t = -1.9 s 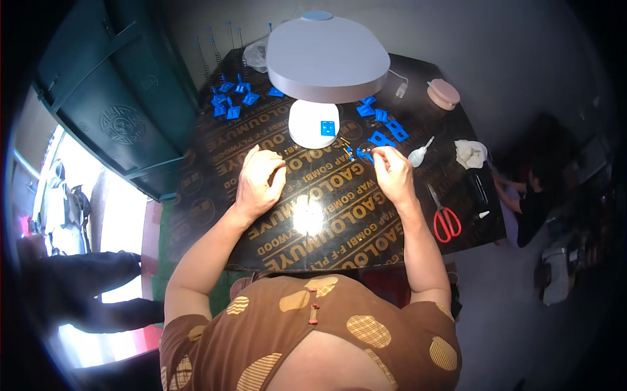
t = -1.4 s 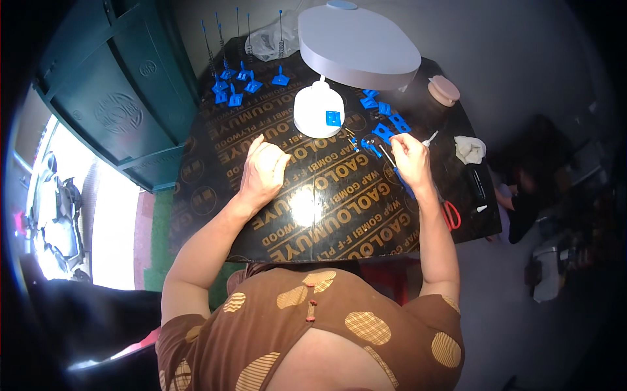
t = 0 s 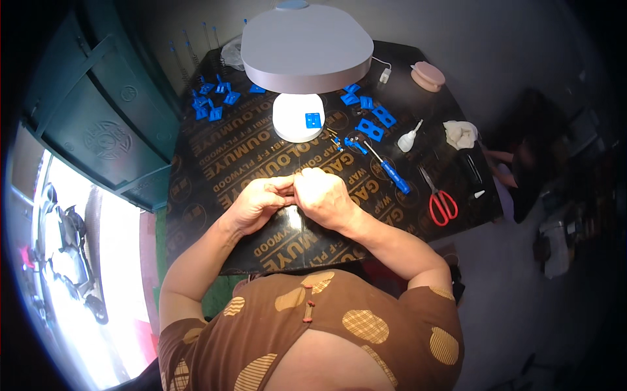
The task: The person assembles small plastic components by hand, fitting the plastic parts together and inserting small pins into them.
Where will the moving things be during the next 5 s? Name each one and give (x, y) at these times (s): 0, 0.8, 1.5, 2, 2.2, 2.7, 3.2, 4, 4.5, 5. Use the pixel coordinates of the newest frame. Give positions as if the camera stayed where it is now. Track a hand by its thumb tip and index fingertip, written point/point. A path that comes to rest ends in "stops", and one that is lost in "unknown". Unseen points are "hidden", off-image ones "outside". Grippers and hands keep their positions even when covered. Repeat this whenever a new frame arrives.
blue square plastic base: (352, 89) hidden hidden hidden hidden hidden hidden (319, 143) (293, 181) (291, 185)
blue square plastic base: (350, 99) hidden hidden hidden hidden hidden (355, 122) stops
left hand: (286, 201)/(304, 178) (275, 179)/(286, 175) (271, 180)/(282, 179) (271, 179)/(281, 179) (270, 179)/(280, 180) (271, 179)/(281, 178) (273, 181)/(283, 181) (282, 178)/(291, 172) (280, 174)/(291, 185) (278, 178)/(288, 187)
right hand: (299, 190)/(302, 189) (361, 117)/(358, 115) (338, 98)/(345, 88) (339, 117)/(340, 105) (340, 112)/(344, 103) (346, 110)/(347, 103) (342, 114)/(345, 99) (318, 155)/(319, 131) (297, 188)/(296, 163) (303, 181)/(296, 168)

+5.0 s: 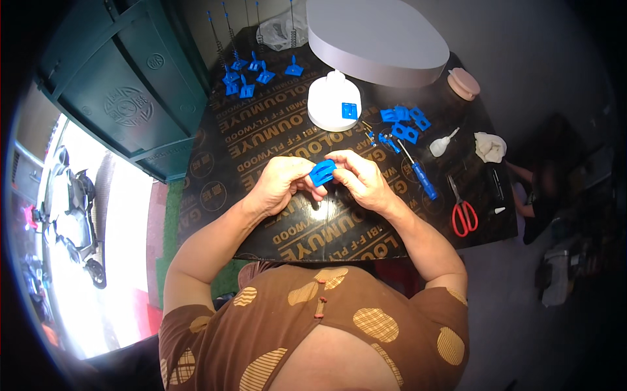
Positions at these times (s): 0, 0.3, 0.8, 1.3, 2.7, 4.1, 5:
blue square plastic base: (322, 173) (323, 171) (317, 170) (301, 164) (303, 166) (299, 166) (297, 166)
small blue plastic stem: (392, 145) (392, 145) (392, 145) (392, 145) (392, 145) (513, 195) hidden
left hand: (309, 164)/(318, 175) (311, 165)/(322, 163) (316, 179)/(316, 162) (298, 169)/(294, 157) (298, 174)/(294, 161) (295, 170)/(291, 162) (293, 172)/(289, 163)
right hand: (334, 171)/(328, 157) (334, 169)/(329, 157) (328, 178)/(328, 159) (360, 149)/(359, 142) (396, 138)/(403, 123) (508, 202)/(512, 202) (498, 290)/(500, 292)

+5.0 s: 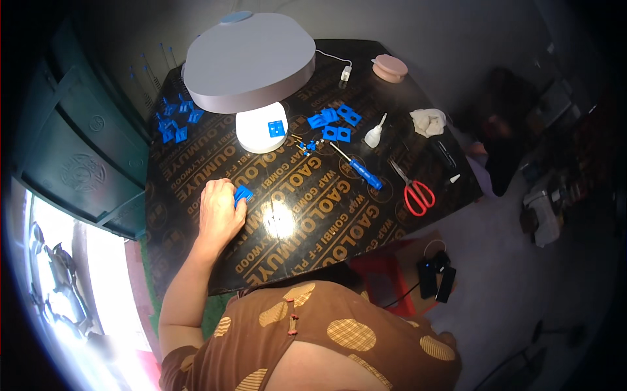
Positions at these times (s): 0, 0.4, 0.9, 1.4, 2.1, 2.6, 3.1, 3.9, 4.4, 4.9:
small blue plastic stem: hidden hidden hidden hidden hidden hidden (381, 244) (331, 134) hidden hidden
right hand: (484, 251)/(487, 252) (473, 251)/(476, 252) (459, 260)/(463, 260) (447, 273)/(451, 274) (428, 288)/(434, 288) (410, 303)/(416, 302) (381, 232)/(385, 233) (327, 126)/(330, 122) (338, 130)/(336, 127) (335, 134)/(328, 128)

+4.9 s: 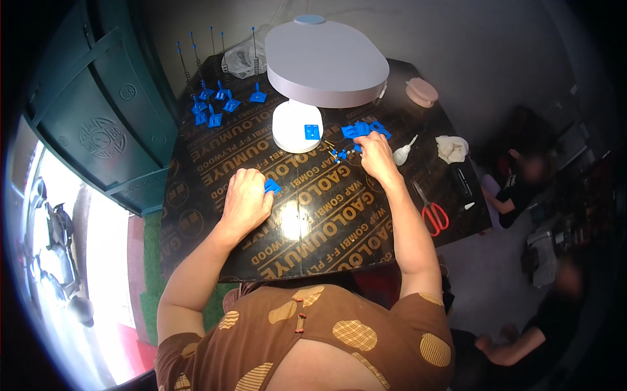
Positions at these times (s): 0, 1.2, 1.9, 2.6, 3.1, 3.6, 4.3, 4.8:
right hand: (363, 147)/(357, 140) (371, 165)/(373, 164) (374, 159)/(375, 157) (377, 161)/(376, 157) (366, 152)/(368, 149) (357, 153)/(356, 152) (390, 185)/(389, 182) (468, 267)/(466, 273)

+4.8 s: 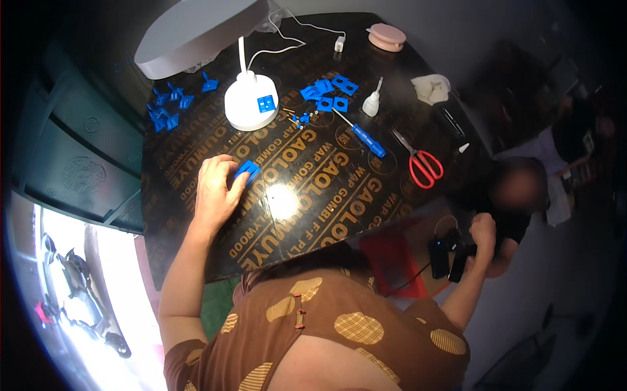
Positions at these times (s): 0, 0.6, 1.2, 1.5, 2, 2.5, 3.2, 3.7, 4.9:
blue square plastic base: (247, 171) (249, 170) (248, 173) (252, 169) (251, 170) (251, 171) (251, 171) (252, 170) (263, 172)
left hand: (244, 177)/(235, 168) (244, 176)/(235, 169) (244, 177)/(233, 170) (246, 178)/(236, 164) (250, 181)/(239, 169) (238, 177)/(234, 164) (230, 174)/(230, 165) (253, 179)/(243, 169) (262, 181)/(255, 167)
right hand: (477, 216)/(476, 223) (463, 238)/(461, 237) (398, 164)/(383, 144) (322, 120)/(315, 116) (319, 118)/(317, 112) (320, 128)/(325, 124) (320, 93)/(320, 91) (319, 95)/(319, 92) (262, 158)/(264, 156)

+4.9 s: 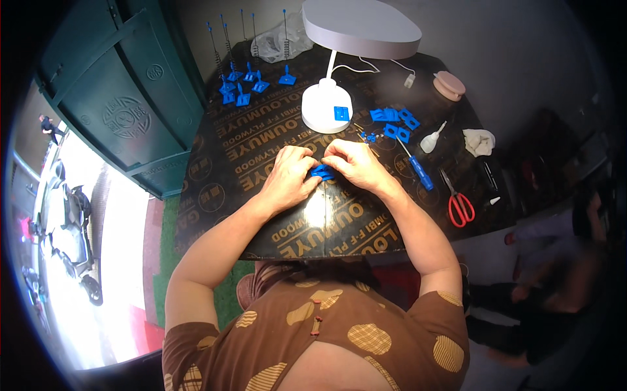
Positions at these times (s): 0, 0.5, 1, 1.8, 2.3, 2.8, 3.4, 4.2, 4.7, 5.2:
right hand: (326, 160)/(327, 159) (321, 160)/(325, 158) (322, 162)/(320, 158) (319, 166)/(318, 160) (327, 152)/(324, 156) (330, 152)/(326, 155) (327, 153)/(322, 152) (330, 154)/(326, 149) (338, 148)/(335, 144) (332, 157)/(329, 153)

